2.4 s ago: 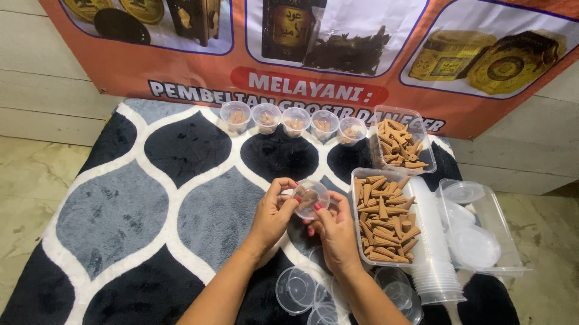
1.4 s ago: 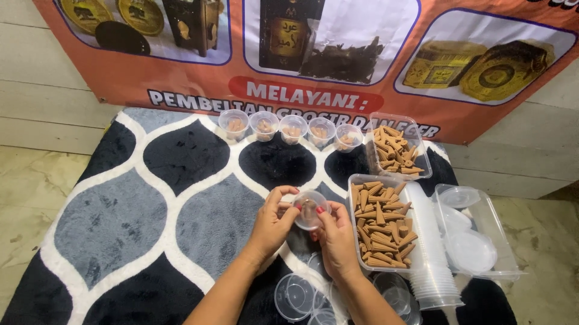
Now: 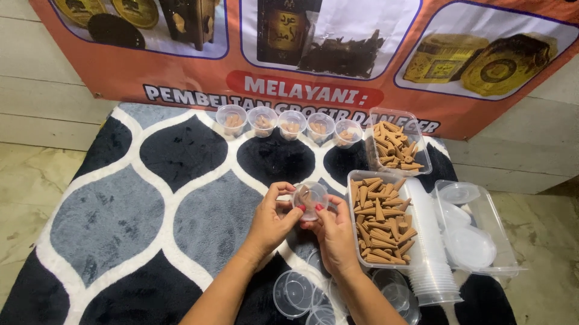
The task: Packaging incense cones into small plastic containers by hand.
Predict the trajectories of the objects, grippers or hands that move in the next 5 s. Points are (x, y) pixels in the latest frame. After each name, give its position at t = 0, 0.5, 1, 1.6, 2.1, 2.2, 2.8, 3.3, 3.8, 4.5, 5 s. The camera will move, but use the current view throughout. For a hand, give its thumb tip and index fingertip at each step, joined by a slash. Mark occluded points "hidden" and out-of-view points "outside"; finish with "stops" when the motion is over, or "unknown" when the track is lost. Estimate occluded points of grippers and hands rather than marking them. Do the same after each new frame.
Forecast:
clear lidded cup of incense cones: (309, 200) (304, 204) (214, 167) (199, 127) (200, 124) (200, 123) (204, 116) stops
small clear plastic cup: hidden hidden hidden hidden hidden hidden hidden (446, 292) (446, 292) (451, 314) (352, 249)
left hand: (300, 210)/(296, 193) (307, 227)/(302, 185) (229, 175)/(192, 157) (204, 139)/(162, 124) (189, 136)/(165, 124) (185, 134)/(167, 123) (175, 131)/(168, 124) (171, 132)/(188, 128) (172, 132)/(194, 130) (195, 151)/(210, 149) (348, 297)/(345, 218)
right hand: (317, 206)/(323, 198) (315, 207)/(317, 202) (309, 209)/(309, 206) (306, 212)/(308, 206) (306, 214)/(307, 208) (306, 213)/(307, 207) (303, 215)/(302, 210) (342, 244)/(311, 236) (461, 284)/(456, 278) (475, 311)/(466, 307) (368, 249)/(360, 228)

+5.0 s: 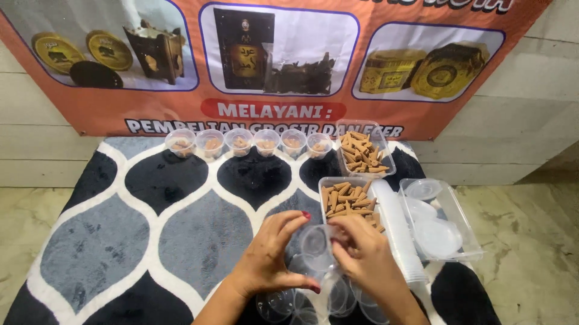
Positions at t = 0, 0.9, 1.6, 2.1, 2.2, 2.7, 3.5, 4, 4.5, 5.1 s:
small clear plastic cup: (318, 246) (293, 230) stops
left hand: (318, 292)/(308, 219) (302, 253)/(292, 214) stops
right hand: (334, 245)/(325, 228) (345, 217)/(351, 227) (282, 255)/(286, 236) (348, 223)/(345, 214) (371, 222)/(359, 220) (351, 209)/(354, 217) (306, 213)/(306, 214) (337, 206)/(328, 201) (332, 209)/(326, 196) (333, 210)/(334, 211)

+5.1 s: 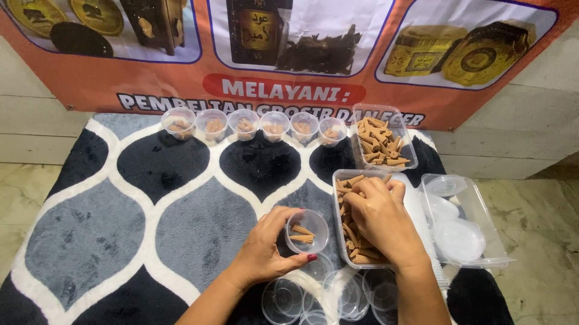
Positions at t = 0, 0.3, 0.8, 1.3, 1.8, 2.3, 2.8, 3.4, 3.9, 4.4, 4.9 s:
small clear plastic cup: (306, 232) (306, 232) (306, 234) (309, 233) (308, 234) (308, 234) (309, 235) (309, 235) (309, 233) (287, 210) (271, 198)
brown incense cone: hidden hidden hidden hidden hidden hidden hidden hidden (305, 227) (282, 207) (268, 195)
left hand: (314, 258)/(305, 216) (315, 258)/(305, 214) (316, 260)/(306, 215) (316, 259)/(307, 216) (314, 259)/(307, 216) (317, 260)/(309, 216) (317, 260)/(309, 216) (315, 260)/(308, 216) (316, 258)/(305, 213) (300, 231)/(282, 195) (285, 214)/(263, 183)
right hand: (351, 207)/(352, 208) (358, 201)/(358, 201) (321, 224)/(324, 237) (372, 219)/(348, 207) (385, 208)/(377, 207) (314, 225)/(314, 227) (343, 211)/(339, 202) (349, 201)/(341, 189) (321, 217)/(322, 212) (296, 248)/(309, 248) outside/(280, 288)

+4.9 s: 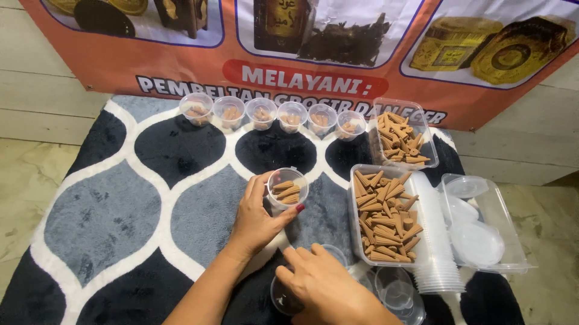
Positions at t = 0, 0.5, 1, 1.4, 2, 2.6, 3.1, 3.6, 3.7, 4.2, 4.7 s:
small clear plastic cup: (287, 190) (302, 207) (294, 209) (295, 212) (296, 209) (295, 208) (296, 209) (296, 209) (296, 210) (300, 201) (296, 200)
round clear plastic lid: (288, 293) (310, 209) (296, 206) (296, 210) (295, 207) (295, 206) (296, 207) (296, 206) (296, 207) (299, 199) (296, 199)
left hand: (300, 207)/(279, 174) (309, 227)/(300, 186) (270, 191)/(295, 180) (295, 212)/(297, 183) (296, 204)/(293, 178) (297, 203)/(292, 187) (298, 203)/(292, 189) (299, 203)/(292, 189) (299, 204)/(292, 189) (297, 207)/(282, 190) (291, 206)/(285, 184)
right hand: (295, 319)/(291, 279) (293, 228)/(313, 197) (290, 226)/(295, 207) (310, 230)/(294, 216) (307, 205)/(304, 187) (302, 205)/(301, 188) (302, 206)/(301, 190) (302, 206)/(301, 191) (302, 206)/(301, 192) (309, 201)/(311, 194) (302, 207)/(307, 187)

